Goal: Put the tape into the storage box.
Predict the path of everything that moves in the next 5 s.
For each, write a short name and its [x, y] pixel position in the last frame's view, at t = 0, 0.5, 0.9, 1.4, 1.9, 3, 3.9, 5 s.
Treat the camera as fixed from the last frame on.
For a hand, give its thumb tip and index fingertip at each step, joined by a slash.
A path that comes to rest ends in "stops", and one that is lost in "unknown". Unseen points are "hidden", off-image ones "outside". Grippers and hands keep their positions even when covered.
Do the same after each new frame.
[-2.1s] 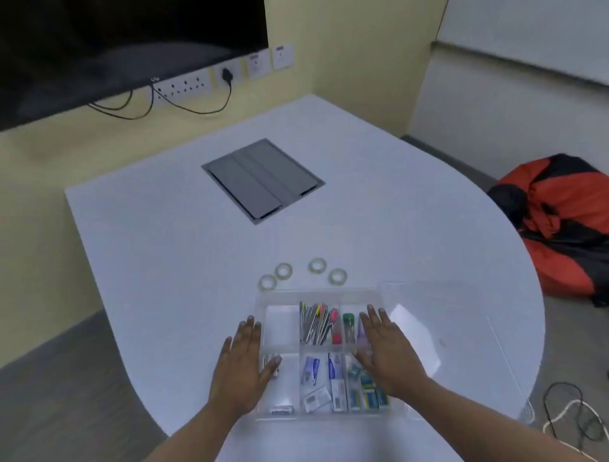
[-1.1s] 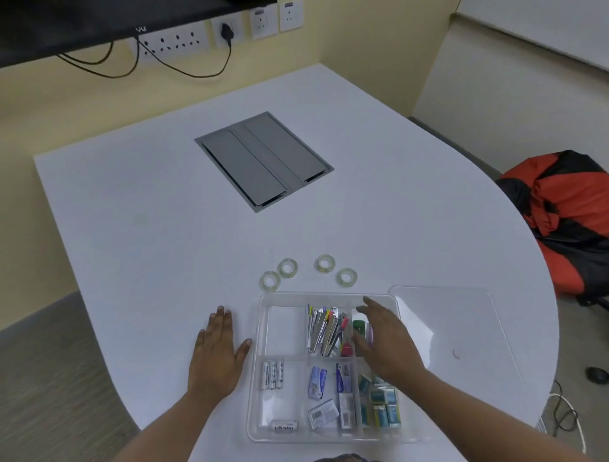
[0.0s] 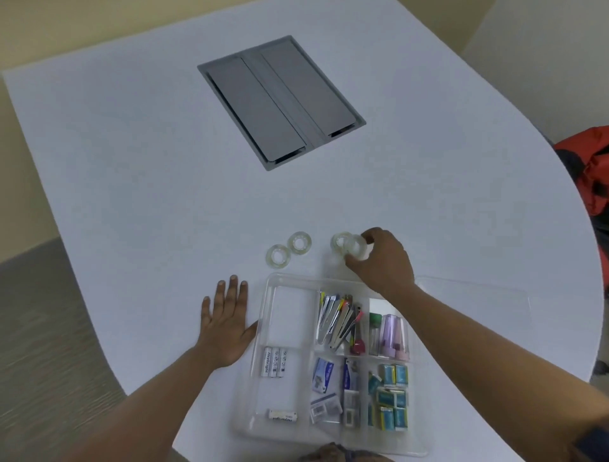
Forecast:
clear tape roll: [355, 247] [294, 324] [296, 330] stops
clear tape roll: [341, 243] [341, 243] [341, 243] [341, 243] [342, 242] [296, 313] [294, 304] [294, 304]
clear tape roll: [278, 256] [278, 256] [278, 256] [278, 256] [278, 256] [278, 256] [278, 258] [285, 328]
left hand: [261, 318]/[237, 282] [262, 322]/[239, 282] [265, 332]/[240, 282] [263, 333]/[240, 282] [262, 333]/[240, 281] [263, 332]/[241, 282] [278, 272]/[279, 239] [301, 338]/[292, 296]
right hand: [346, 258]/[361, 242] [297, 337]/[292, 307] [307, 332]/[298, 317] [303, 278]/[304, 263] [341, 253]/[344, 231] [301, 329]/[292, 297] [346, 315]/[355, 278] [348, 317]/[355, 279]

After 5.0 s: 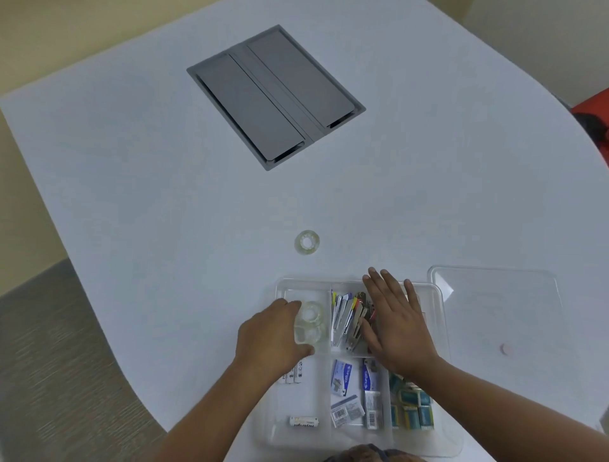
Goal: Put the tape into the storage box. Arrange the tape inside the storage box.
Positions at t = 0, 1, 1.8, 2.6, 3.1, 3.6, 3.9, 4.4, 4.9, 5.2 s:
clear tape roll: [299, 332] [288, 336] [288, 336] [288, 336] [289, 337] [283, 344] stops
clear tape roll: [307, 242] [306, 247] [314, 311] [304, 324] [304, 318] [304, 299] [303, 298] [303, 312] [297, 298] [295, 297]
left hand: [315, 342]/[302, 300] [310, 259]/[306, 227] [323, 316]/[302, 286] [261, 343]/[222, 306] stops
right hand: [362, 316]/[366, 276] [362, 316]/[367, 276] [362, 316]/[367, 276] [301, 338]/[304, 319] [303, 327]/[312, 330] [315, 299]/[321, 292] [306, 309]/[307, 300] [314, 324]/[314, 323] [306, 310]/[303, 308] [298, 311]/[300, 297]

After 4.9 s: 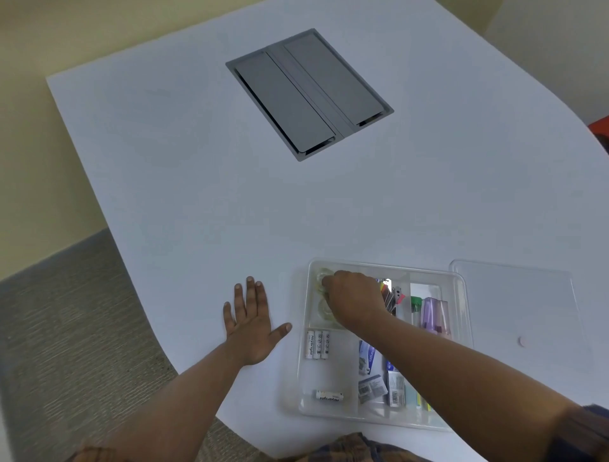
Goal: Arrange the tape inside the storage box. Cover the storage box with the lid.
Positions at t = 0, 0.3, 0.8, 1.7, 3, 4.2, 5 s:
clear plastic lid: [521, 340] [521, 340] [521, 340] [521, 340] [521, 340] [525, 348] [531, 249]
left hand: [290, 322]/[255, 282] [291, 322]/[256, 282] [291, 322]/[255, 283] [290, 322]/[255, 283] [290, 322]/[255, 283] [426, 389]/[414, 330] [456, 297]/[430, 237]
right hand: [335, 291]/[332, 289] [328, 290]/[330, 278] [336, 310]/[335, 307] [360, 340]/[340, 314] [333, 315]/[325, 289] [478, 427]/[474, 422] outside

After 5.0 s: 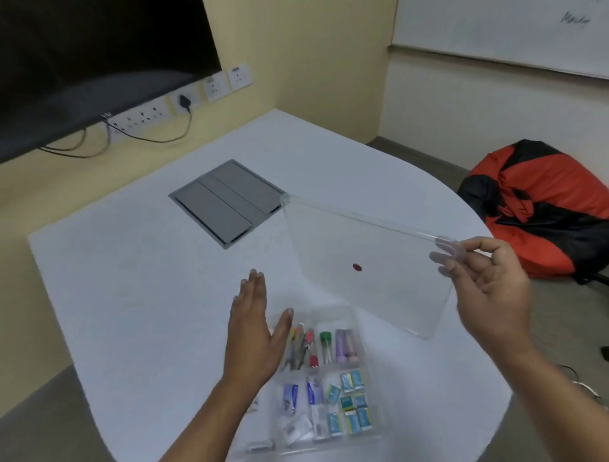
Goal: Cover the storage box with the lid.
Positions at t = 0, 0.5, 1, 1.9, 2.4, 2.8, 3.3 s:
clear plastic lid: [362, 267] [311, 340] [289, 380] [292, 375] [292, 374] [291, 357] [294, 351]
left hand: [288, 307]/[260, 271] [226, 338]/[227, 334] [212, 393]/[204, 413] [239, 456]/[226, 358] outside/[223, 365] [249, 441]/[227, 346] [245, 372]/[235, 301]
right hand: [446, 261]/[461, 249] [388, 273]/[392, 261] [325, 327]/[353, 294] [336, 433]/[325, 334] [345, 452]/[325, 346] [338, 421]/[320, 326] [331, 359]/[345, 285]

